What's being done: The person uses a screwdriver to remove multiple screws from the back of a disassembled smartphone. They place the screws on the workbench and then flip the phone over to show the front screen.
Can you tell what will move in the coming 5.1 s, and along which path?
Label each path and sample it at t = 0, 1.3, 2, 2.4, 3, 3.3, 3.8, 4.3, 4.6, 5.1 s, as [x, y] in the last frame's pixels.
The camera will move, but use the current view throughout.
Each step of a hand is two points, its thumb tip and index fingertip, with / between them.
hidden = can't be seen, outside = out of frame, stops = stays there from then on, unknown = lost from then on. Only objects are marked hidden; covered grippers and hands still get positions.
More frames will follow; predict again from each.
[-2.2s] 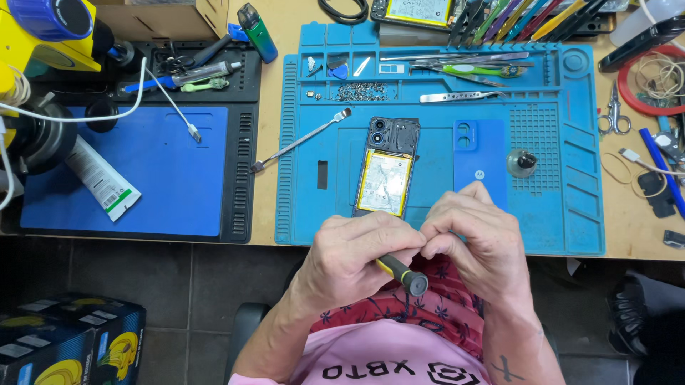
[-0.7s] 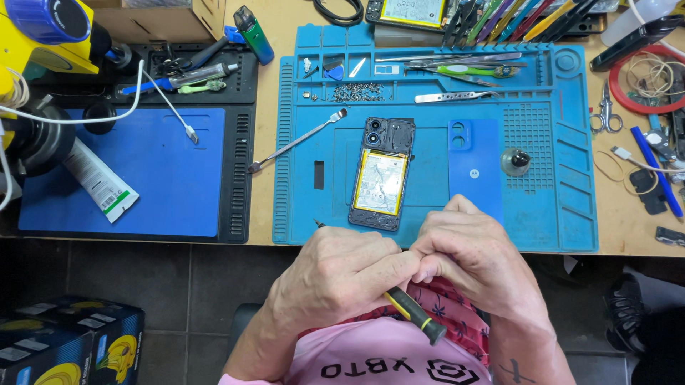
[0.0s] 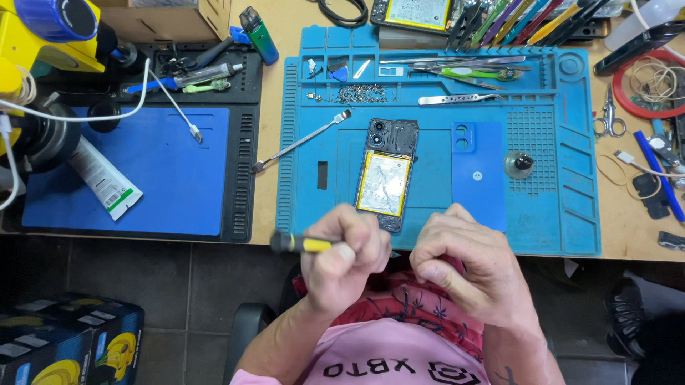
black and yellow screwdriver: [317, 246] [396, 248] [336, 224] [341, 228] hidden hidden hidden [372, 221] [370, 228] [379, 225]
left hand: [366, 251]/[361, 258] [262, 220]/[266, 233] [361, 231]/[371, 225] [369, 230]/[375, 226] [403, 230]/[397, 228] [389, 223]/[406, 236] [398, 230]/[394, 237] [401, 221]/[383, 217] [395, 221]/[386, 226] [397, 226]/[398, 231]
right hand: [416, 275]/[420, 284] [437, 242]/[435, 238] [442, 207]/[428, 192] [432, 200]/[428, 198] [379, 242]/[358, 229] [378, 244]/[364, 238] [415, 224]/[376, 226] [390, 266]/[369, 231] [384, 261]/[370, 230] [403, 223]/[373, 211]

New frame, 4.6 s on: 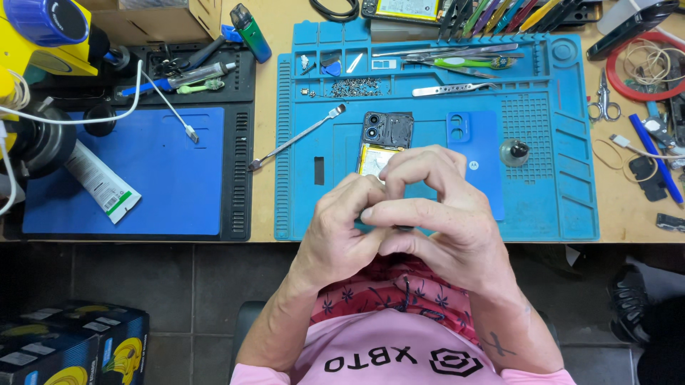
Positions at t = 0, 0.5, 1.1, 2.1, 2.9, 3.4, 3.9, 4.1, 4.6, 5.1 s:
black and yellow screwdriver: [366, 218] [375, 216] [385, 213] [352, 165] [386, 216] [381, 218] [376, 220] [374, 221] hidden hidden
left hand: [391, 211]/[382, 217] [394, 216]/[394, 222] [391, 219]/[384, 225] [374, 166]/[361, 159] [406, 219]/[394, 197] [397, 223]/[423, 212] [398, 226]/[423, 202] [404, 226]/[391, 221] [399, 221]/[405, 213] [410, 227]/[416, 211]
right hand: [380, 250]/[366, 219] [397, 211]/[367, 201] [415, 195]/[375, 193] [394, 246]/[396, 202] [419, 221]/[405, 203] [419, 231]/[382, 235] [378, 233]/[376, 230] [392, 262]/[370, 239] [425, 218]/[384, 223] [419, 220]/[379, 218]

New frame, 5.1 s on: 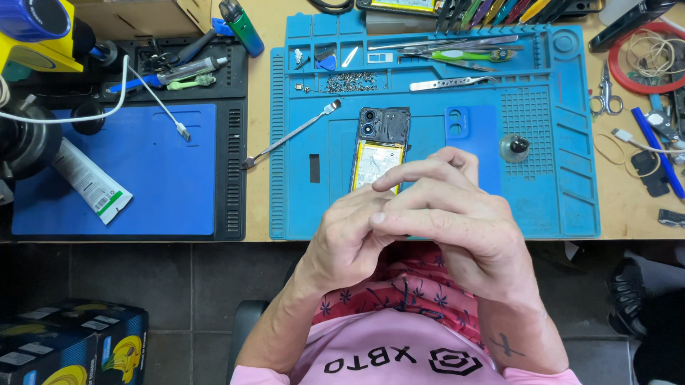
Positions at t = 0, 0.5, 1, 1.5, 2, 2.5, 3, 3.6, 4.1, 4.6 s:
black and yellow screwdriver: hidden hidden [315, 182] [373, 199] [355, 192] [359, 191] [358, 189] [342, 195] [357, 203] [376, 213]
left hand: [408, 229]/[413, 212] [410, 242]/[394, 203] [327, 190]/[320, 176] [391, 196]/[379, 189] [359, 176]/[350, 165] [354, 179]/[347, 163] [359, 175]/[354, 164] [340, 191]/[329, 181] [425, 216]/[420, 201] [412, 216]/[391, 212]
right hand: [416, 224]/[375, 222] [390, 247]/[367, 223] [411, 201]/[404, 177] [416, 214]/[404, 210] [427, 212]/[402, 208] [425, 214]/[399, 207] [426, 213]/[401, 207] [425, 213]/[400, 206] [422, 238]/[415, 205] [415, 223]/[373, 225]

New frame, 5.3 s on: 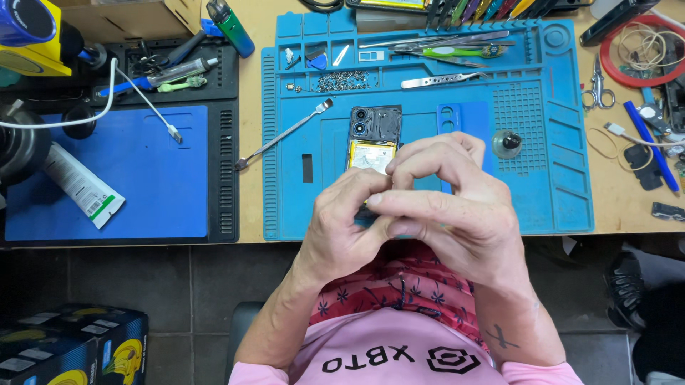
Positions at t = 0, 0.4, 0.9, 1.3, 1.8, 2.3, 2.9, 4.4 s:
black and yellow screwdriver: [367, 209] hidden hidden hidden [340, 185] [318, 171] [323, 183] hidden
left hand: [400, 205]/[386, 199] [401, 210]/[403, 187] [401, 216]/[384, 193] [406, 221]/[409, 177] [370, 196]/[376, 187] [315, 167]/[314, 159] [334, 186]/[325, 175] [348, 233]/[336, 200]
right hand: [389, 243]/[366, 211] [399, 191]/[371, 194] [386, 225]/[367, 206] [402, 202]/[374, 194] [426, 176]/[396, 160] [396, 197]/[387, 203] [390, 181]/[381, 185] [313, 230]/[296, 219]

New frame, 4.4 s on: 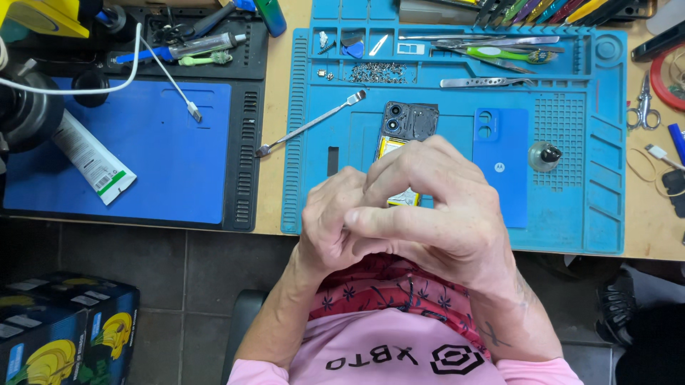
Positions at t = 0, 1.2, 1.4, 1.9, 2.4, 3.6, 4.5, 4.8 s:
black and yellow screwdriver: hidden hidden hidden hidden hidden [351, 170] [345, 166] [339, 159]
opened smartphone with exposed battery: [398, 148] [398, 148] [398, 148] [398, 148] [398, 148] [398, 148] [398, 148] [407, 159]
left hand: [385, 237]/[372, 200] [377, 217]/[363, 185] [370, 205]/[370, 190] [370, 203]/[373, 201] [388, 220]/[367, 190] [364, 162]/[348, 145] [351, 167]/[346, 158] [333, 158]/[328, 146]
right hand: [363, 236]/[340, 221] [365, 224]/[338, 216] [361, 246]/[328, 215] [382, 192]/[349, 200] [356, 212]/[338, 209] [379, 224]/[377, 188] [413, 228]/[433, 156] [398, 232]/[396, 195]

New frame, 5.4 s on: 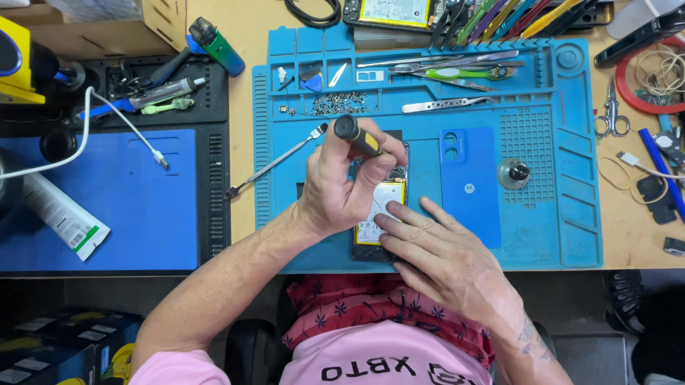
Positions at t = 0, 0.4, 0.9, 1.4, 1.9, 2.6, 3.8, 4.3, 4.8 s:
black and yellow screwdriver: [366, 142] [367, 147] [406, 170] [410, 167] [415, 162] [413, 160] [405, 164] [414, 159] [405, 162]
left hand: [386, 159]/[383, 140] [382, 158]/[380, 145] [405, 172]/[407, 153] [409, 168]/[425, 155] [408, 172]/[420, 158] [407, 162]/[406, 173] [422, 175]/[407, 158] [414, 165]/[414, 163] [425, 176]/[409, 139]
right hand: [394, 264]/[379, 238] [392, 260]/[378, 233] [398, 266]/[386, 237] [405, 152]/[396, 151] [431, 143]/[404, 145] [440, 150]/[408, 144] [416, 189]/[397, 142] [437, 148]/[406, 129] [404, 172]/[386, 146]

